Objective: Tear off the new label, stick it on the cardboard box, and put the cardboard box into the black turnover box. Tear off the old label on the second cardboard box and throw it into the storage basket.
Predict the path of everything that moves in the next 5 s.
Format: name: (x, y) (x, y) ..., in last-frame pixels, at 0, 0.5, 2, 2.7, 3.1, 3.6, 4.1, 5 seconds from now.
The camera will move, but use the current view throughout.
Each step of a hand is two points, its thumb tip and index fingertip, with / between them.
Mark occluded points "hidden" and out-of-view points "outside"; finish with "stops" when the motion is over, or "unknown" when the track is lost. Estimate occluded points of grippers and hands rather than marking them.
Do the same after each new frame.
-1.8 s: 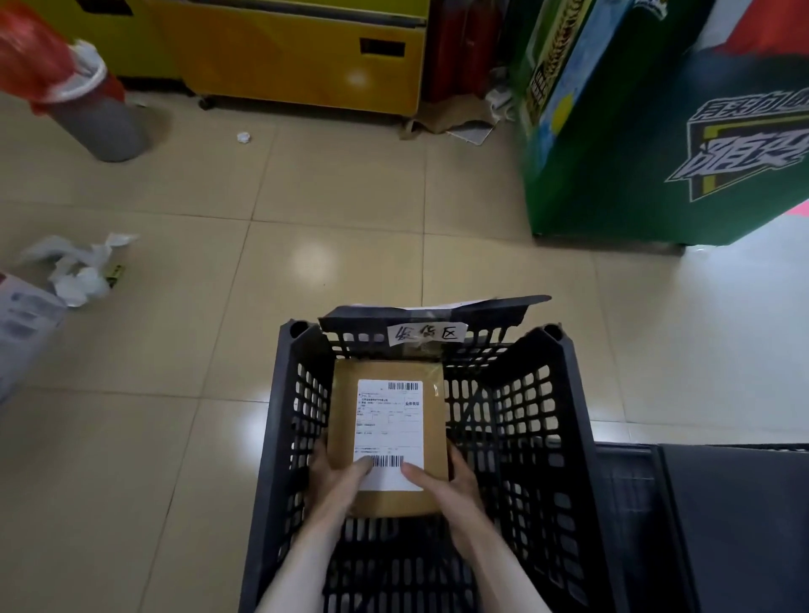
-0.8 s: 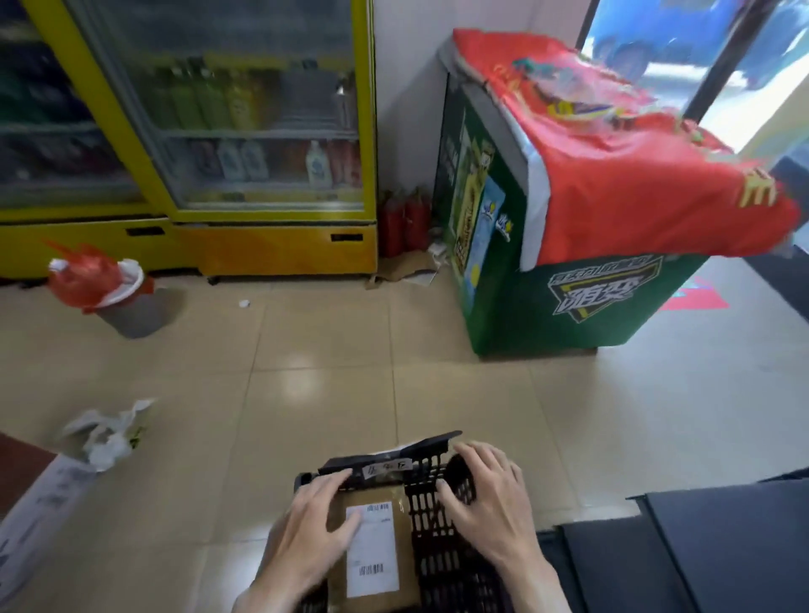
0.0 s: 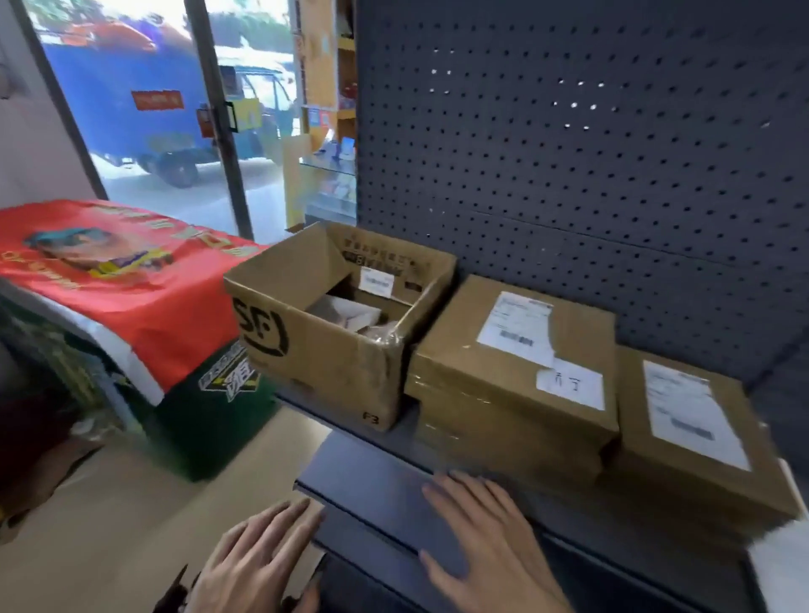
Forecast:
cardboard box with red MAKEUP print: (698, 440) (698, 440) (793, 451) outside outside outside outside outside
torn old shipping label: (689, 412) (689, 412) (785, 422) outside outside outside outside outside
left hand: (321, 571)/(328, 525) (591, 547)/(587, 499) (782, 453)/(716, 397) outside outside outside outside outside
right hand: (421, 569)/(422, 513) (681, 598)/(680, 536) outside outside outside outside outside outside

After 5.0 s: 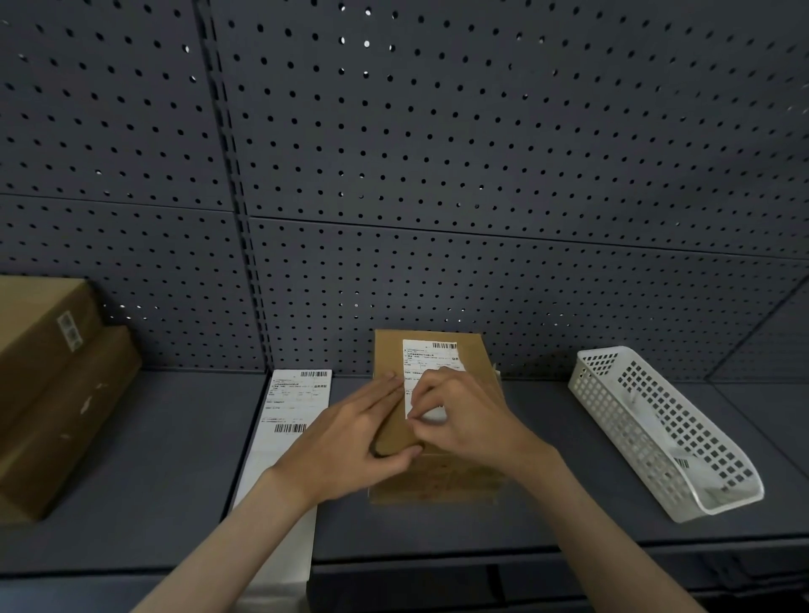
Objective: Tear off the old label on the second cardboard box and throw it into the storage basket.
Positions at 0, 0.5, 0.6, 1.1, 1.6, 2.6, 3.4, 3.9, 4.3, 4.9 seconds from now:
left hand: (423, 448)/(411, 375) (422, 448)/(409, 377) (422, 448)/(409, 378) (422, 447)/(409, 375) (422, 448)/(409, 374) (422, 447)/(408, 376) (422, 448)/(408, 376) (421, 448)/(409, 376) (420, 448)/(409, 376) (422, 447)/(405, 402)

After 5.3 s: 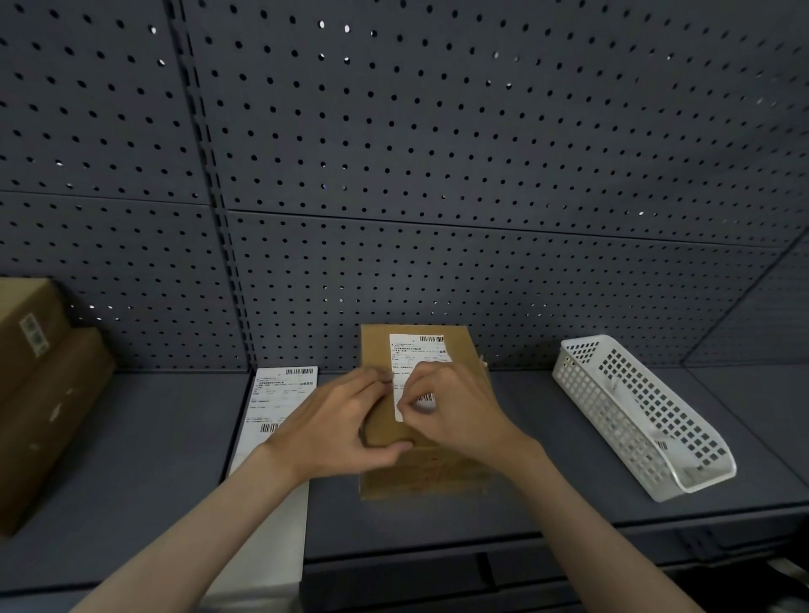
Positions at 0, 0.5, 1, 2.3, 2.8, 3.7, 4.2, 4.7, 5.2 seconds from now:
right hand: (403, 406)/(398, 413) (397, 412)/(396, 417) (410, 406)/(404, 412) (402, 410)/(408, 416) (398, 419)/(401, 424) (403, 417)/(404, 422) (407, 412)/(411, 417) (408, 404)/(418, 411) (411, 419)/(427, 422)

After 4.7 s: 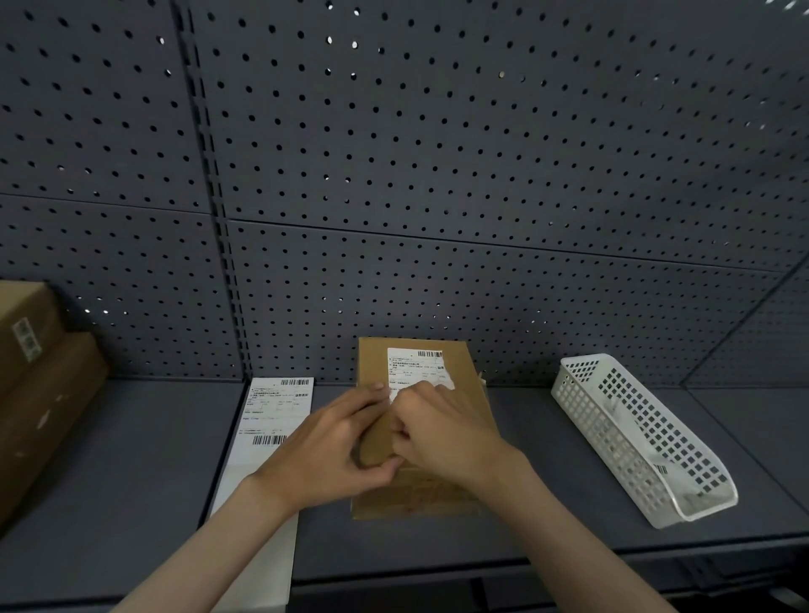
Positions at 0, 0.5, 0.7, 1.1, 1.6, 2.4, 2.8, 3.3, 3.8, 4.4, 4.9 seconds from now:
torn old shipping label: (417, 375) (417, 375) (417, 375) (417, 375) (417, 375) (417, 375) (418, 381) (418, 380) (424, 380) (442, 376) (465, 374)
right hand: (404, 422)/(414, 430) (407, 437)/(423, 440) (401, 432)/(408, 440) (396, 435)/(402, 436) (394, 433)/(405, 434) (397, 432)/(403, 440) (389, 430)/(393, 426) (413, 407)/(416, 416) (453, 372)/(450, 384) (484, 361)/(476, 367) (519, 358)/(510, 359)

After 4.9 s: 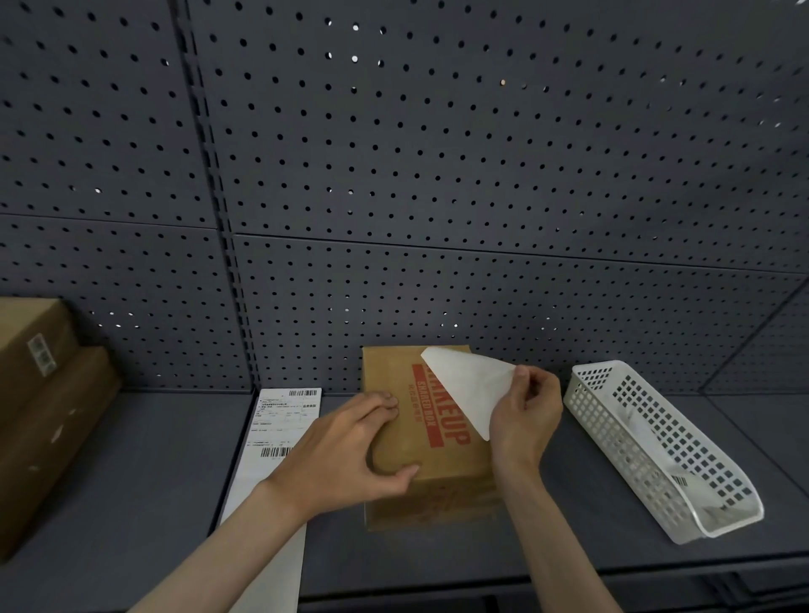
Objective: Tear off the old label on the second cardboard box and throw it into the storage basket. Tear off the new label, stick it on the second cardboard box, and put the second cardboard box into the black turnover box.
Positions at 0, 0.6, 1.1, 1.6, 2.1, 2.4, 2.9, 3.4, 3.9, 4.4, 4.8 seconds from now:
torn old shipping label: (473, 384) (726, 353) (659, 441) (656, 444) (647, 442) stops
long white label backing strip: (254, 478) (254, 478) (254, 478) (254, 478) (254, 478) (254, 478) (254, 478) (254, 478) (256, 542) (247, 546) (246, 558)
left hand: (423, 472)/(401, 406) (420, 472)/(405, 404) (420, 474)/(406, 413) (418, 472)/(405, 409) (423, 467)/(412, 411) (376, 436)/(371, 415) (223, 549)/(233, 527) (234, 559)/(240, 545) (235, 480)/(247, 497) (242, 485)/(256, 494) (245, 488)/(261, 493)
right hand: (527, 368)/(518, 368) (768, 363)/(755, 359) (675, 469)/(666, 474) (660, 437)/(638, 473) (619, 438)/(620, 431) (497, 433)/(498, 412) (285, 556)/(290, 521) (270, 561)/(272, 532) (274, 554)/(272, 528) (277, 500)/(275, 478) (237, 485)/(233, 476)

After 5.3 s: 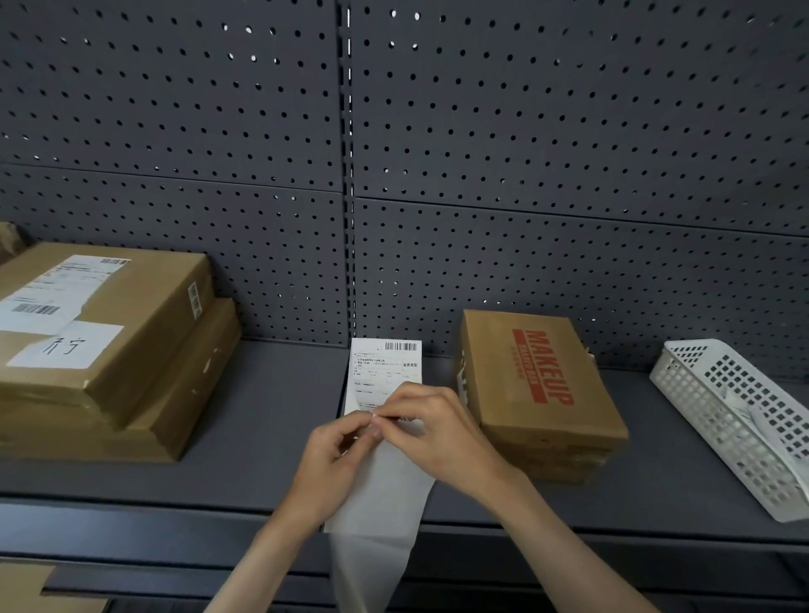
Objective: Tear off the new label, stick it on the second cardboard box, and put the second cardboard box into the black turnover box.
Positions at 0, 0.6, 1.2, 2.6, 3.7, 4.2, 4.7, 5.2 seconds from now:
new white shipping label: (384, 373) (386, 368) (420, 376) (499, 329) (540, 345) (532, 335) (527, 348) (528, 351)
long white label backing strip: (382, 474) (384, 468) (378, 461) (376, 418) stops
left hand: (385, 422)/(398, 424) (379, 409)/(381, 427) (356, 425)/(353, 443) (488, 318)/(490, 336) (513, 326)/(533, 342) (519, 335)/(515, 334) (515, 359)/(510, 346) (521, 374)/(517, 351)
right hand: (374, 413)/(369, 416) (390, 400)/(386, 408) (457, 338)/(443, 347) (508, 362)/(504, 358) (593, 347)/(591, 348) (584, 344)/(584, 344) (571, 365)/(577, 352) (566, 377)/(576, 357)

